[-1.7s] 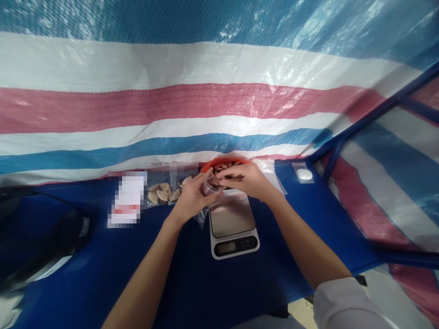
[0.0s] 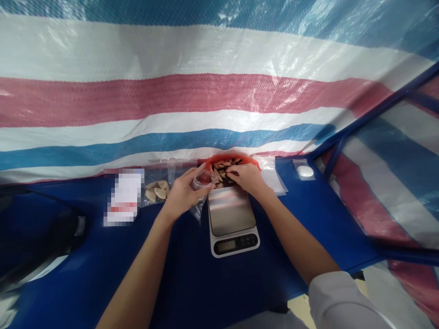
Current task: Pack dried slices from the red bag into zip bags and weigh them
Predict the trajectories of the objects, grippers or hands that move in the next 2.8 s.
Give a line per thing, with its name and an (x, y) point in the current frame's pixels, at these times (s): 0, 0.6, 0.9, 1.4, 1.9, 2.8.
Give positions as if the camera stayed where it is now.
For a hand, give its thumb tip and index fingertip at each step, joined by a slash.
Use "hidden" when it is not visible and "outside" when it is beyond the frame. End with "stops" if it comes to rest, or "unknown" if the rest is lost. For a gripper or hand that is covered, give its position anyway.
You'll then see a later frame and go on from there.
clear zip bag: (200, 189) (211, 191) (210, 196) (211, 193) (217, 185) (237, 209)
bunch of dried brown slices: (232, 174) (229, 175) (223, 181) (224, 182) (225, 181) (235, 210)
left hand: (216, 186)/(209, 163) (226, 193)/(220, 166) (224, 192)/(221, 166) (222, 191)/(217, 162) (223, 194)/(215, 168) (224, 215)/(222, 199)
right hand: (228, 172)/(227, 174) (221, 175)/(218, 180) (215, 182)/(211, 187) (213, 186)/(212, 189) (227, 187)/(223, 186) (259, 201)/(256, 198)

